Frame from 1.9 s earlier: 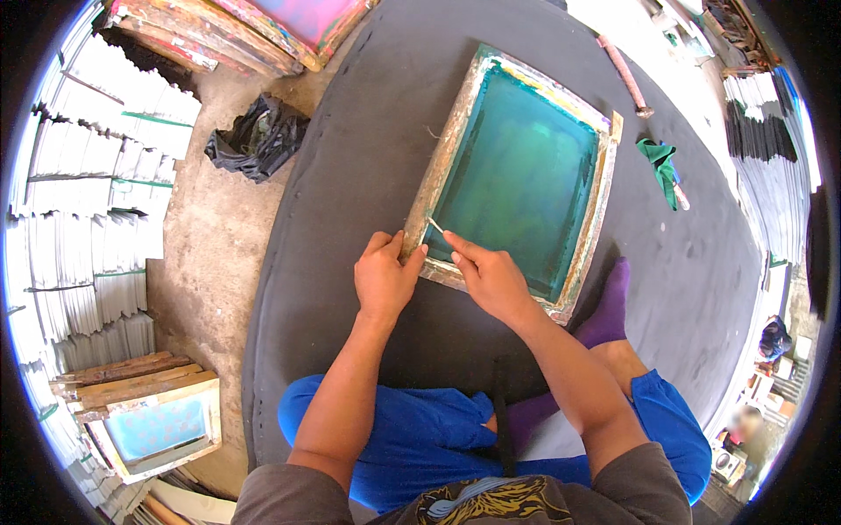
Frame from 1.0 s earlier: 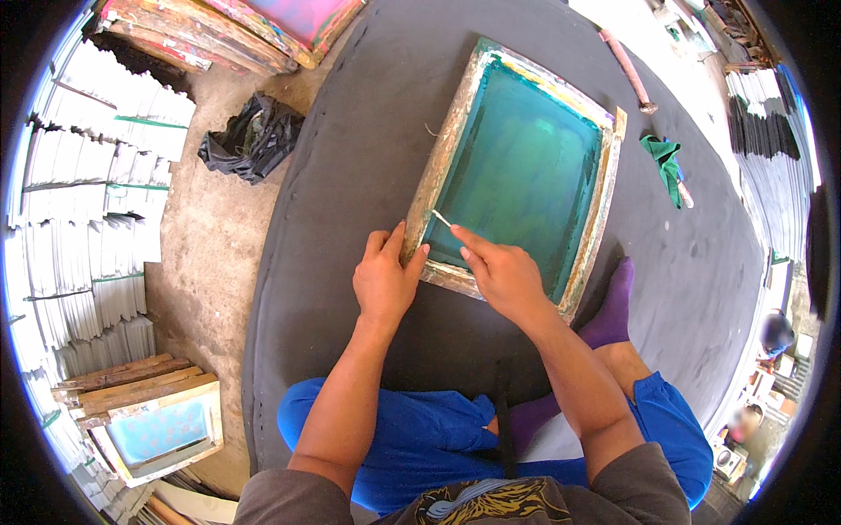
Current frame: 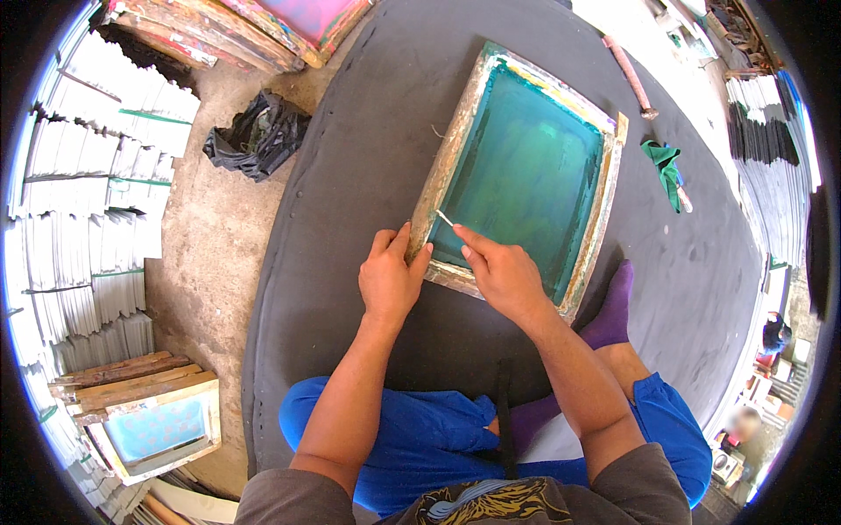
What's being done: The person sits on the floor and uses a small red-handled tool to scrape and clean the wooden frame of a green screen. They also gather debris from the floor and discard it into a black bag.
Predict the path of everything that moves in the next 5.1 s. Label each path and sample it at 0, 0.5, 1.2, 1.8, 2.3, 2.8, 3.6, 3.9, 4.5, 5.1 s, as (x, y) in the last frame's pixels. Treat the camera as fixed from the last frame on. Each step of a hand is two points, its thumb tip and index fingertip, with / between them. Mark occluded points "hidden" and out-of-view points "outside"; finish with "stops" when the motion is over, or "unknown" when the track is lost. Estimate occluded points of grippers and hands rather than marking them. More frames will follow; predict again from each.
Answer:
small red-handled tool: (459, 230) (459, 229) (454, 227) (453, 231) (455, 232) (457, 237) (455, 239) (457, 241) (454, 239) (424, 237)
left hand: (427, 247)/(406, 223) (427, 247)/(406, 224) (425, 245)/(407, 222) (423, 246)/(405, 224) (425, 247)/(405, 226) (424, 248)/(403, 227) (427, 262)/(405, 239) (427, 260)/(409, 236) (425, 259)/(412, 239) (429, 265)/(413, 243)
right hand: (467, 250)/(458, 229) (467, 250)/(460, 229) (458, 243)/(453, 220) (455, 250)/(451, 226) (458, 250)/(455, 227) (463, 244)/(457, 228) (463, 262)/(457, 239) (465, 262)/(458, 241) (463, 264)/(456, 243) (441, 261)/(430, 238)

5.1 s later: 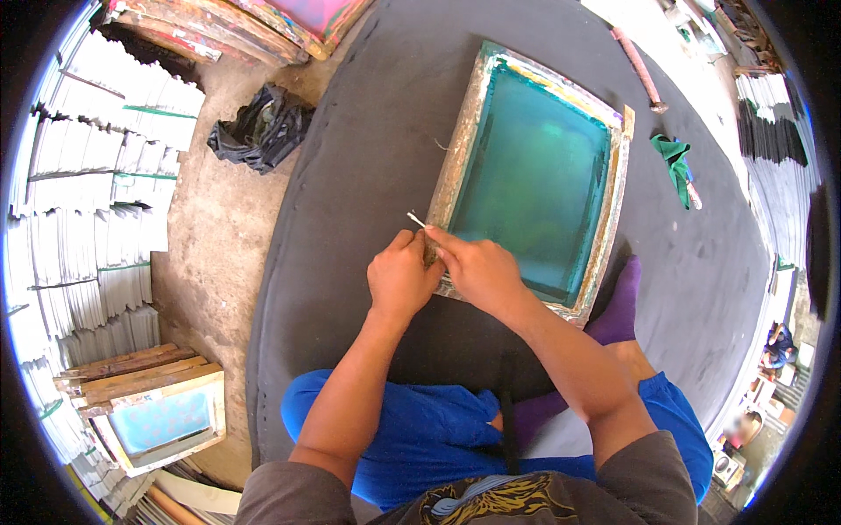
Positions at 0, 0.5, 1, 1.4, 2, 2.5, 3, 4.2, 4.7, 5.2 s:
small red-handled tool: (430, 230) (469, 236) (468, 238) (472, 246) (476, 243) (462, 225) (466, 243) (466, 252) (463, 249) (339, 188)
left hand: (434, 257)/(419, 235) (438, 258)/(421, 233) (437, 257)/(420, 232) (437, 258)/(421, 231) (439, 255)/(418, 228) (441, 252)/(421, 224) (432, 264)/(416, 244) (434, 249)/(424, 243) (422, 227)/(413, 231) (271, 137)/(265, 143)
right hand: (447, 254)/(436, 230) (479, 259)/(472, 235) (478, 262)/(468, 237) (477, 258)/(466, 236) (482, 244)/(465, 233) (473, 246)/(462, 222) (482, 259)/(470, 237) (479, 274)/(468, 250) (472, 270)/(461, 244) (353, 210)/(340, 188)

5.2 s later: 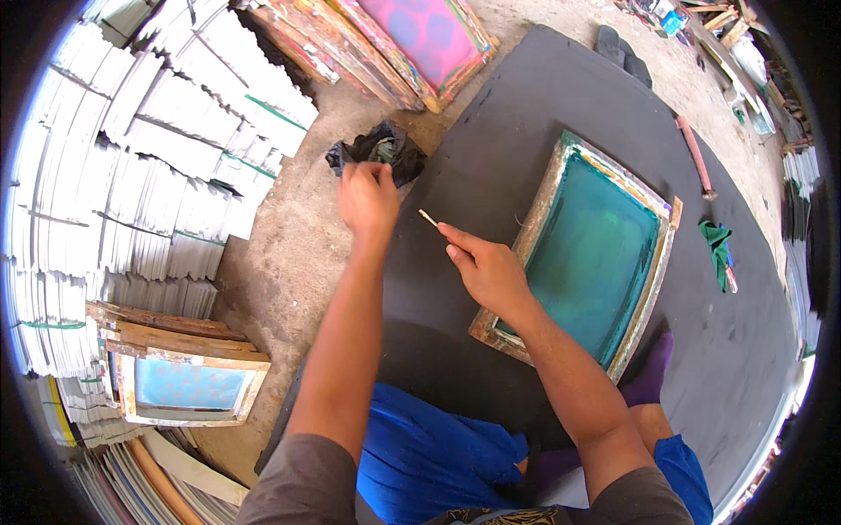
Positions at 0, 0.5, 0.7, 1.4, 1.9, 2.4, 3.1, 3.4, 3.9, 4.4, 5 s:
small red-handled tool: (443, 230) (490, 243) (543, 278) (529, 299) (529, 300) (529, 298) (527, 294) (526, 294) (526, 297) (525, 295) (529, 289)
left hand: (387, 170)/(378, 174) (417, 202)/(406, 196) (489, 278)/(481, 265) (496, 292)/(487, 286) (494, 298)/(488, 291) (495, 297)/(487, 291) (496, 315)/(487, 290) (496, 311)/(487, 288) (496, 312)/(486, 290) (494, 312)/(484, 289) (499, 310)/(488, 295)
right hand: (452, 251)/(443, 230) (497, 267)/(491, 243) (545, 299)/(541, 276) (535, 321)/(531, 298) (534, 322)/(531, 304) (535, 319)/(532, 297) (535, 319)/(530, 298) (532, 316)/(528, 293) (530, 317)/(525, 292) (530, 317)/(526, 292) (534, 306)/(529, 286)

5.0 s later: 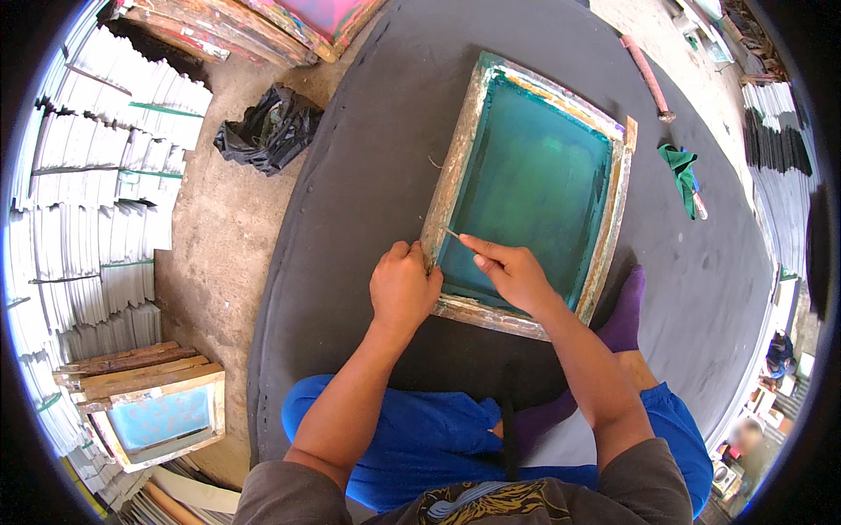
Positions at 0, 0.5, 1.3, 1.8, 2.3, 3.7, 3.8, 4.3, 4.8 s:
wooden frame with green screen: (532, 194) (529, 195) (528, 193) (531, 196) (527, 195) (520, 208) stops
small red-handled tool: (465, 240) (472, 236) (471, 236) (467, 233) (463, 235) (461, 255) (461, 254) (454, 252) (465, 258)
left hand: (435, 269)/(420, 254) (441, 259)/(420, 239) (439, 258)/(420, 233) (438, 257)/(421, 231) (437, 257)/(421, 233) (437, 275)/(413, 253) stops
right hand: (473, 259)/(465, 235) (483, 260)/(474, 237) (483, 260)/(471, 235) (474, 257)/(465, 234) (474, 262)/(466, 235) (476, 280)/(463, 253) (475, 280)/(463, 253) (467, 278)/(458, 257) (467, 269)/(458, 245)

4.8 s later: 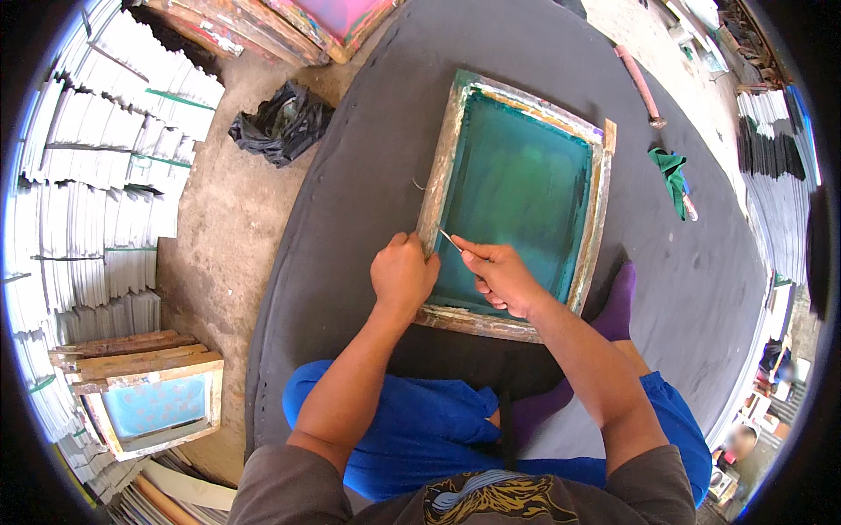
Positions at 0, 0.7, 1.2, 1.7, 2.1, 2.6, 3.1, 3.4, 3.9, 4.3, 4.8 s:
small red-handled tool: (461, 249) (452, 236) (460, 233) (461, 233) (456, 232) (466, 241) (458, 233) (463, 239) (458, 230) (463, 223) (458, 222)
left hand: (433, 257)/(414, 248) (433, 257)/(415, 253) (438, 248)/(416, 231) (438, 249)/(415, 245) (438, 248)/(418, 244) (438, 246)/(417, 244) (435, 248)/(416, 247) (436, 248)/(417, 246) (439, 246)/(416, 241) (439, 241)/(417, 222) (437, 243)/(418, 222)
right hand: (463, 259)/(455, 237) (460, 255)/(451, 232) (471, 254)/(461, 232) (472, 255)/(461, 233) (467, 257)/(459, 236) (465, 253)/(456, 230) (465, 250)/(456, 230) (468, 248)/(457, 233) (467, 246)/(454, 226) (476, 243)/(465, 222) (473, 247)/(463, 225)

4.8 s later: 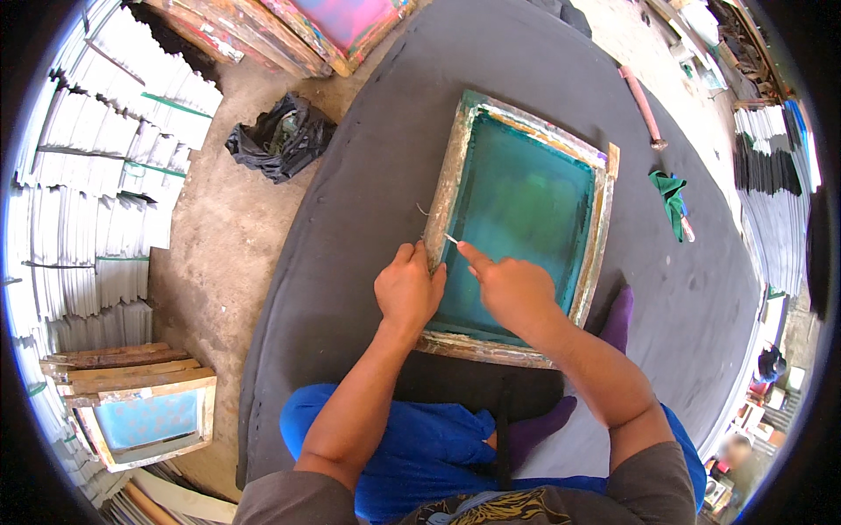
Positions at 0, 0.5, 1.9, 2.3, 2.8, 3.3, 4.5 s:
left hand: (440, 267)/(421, 245) (440, 266)/(420, 243) (446, 263)/(422, 239) (444, 262)/(422, 237) (441, 263)/(422, 237) (440, 261)/(421, 237) (432, 291)/(410, 269)
right hand: (477, 273)/(467, 250) (472, 268)/(463, 243) (481, 261)/(469, 240) (481, 258)/(470, 238) (474, 260)/(465, 235) (473, 258)/(462, 233) (472, 274)/(459, 250)

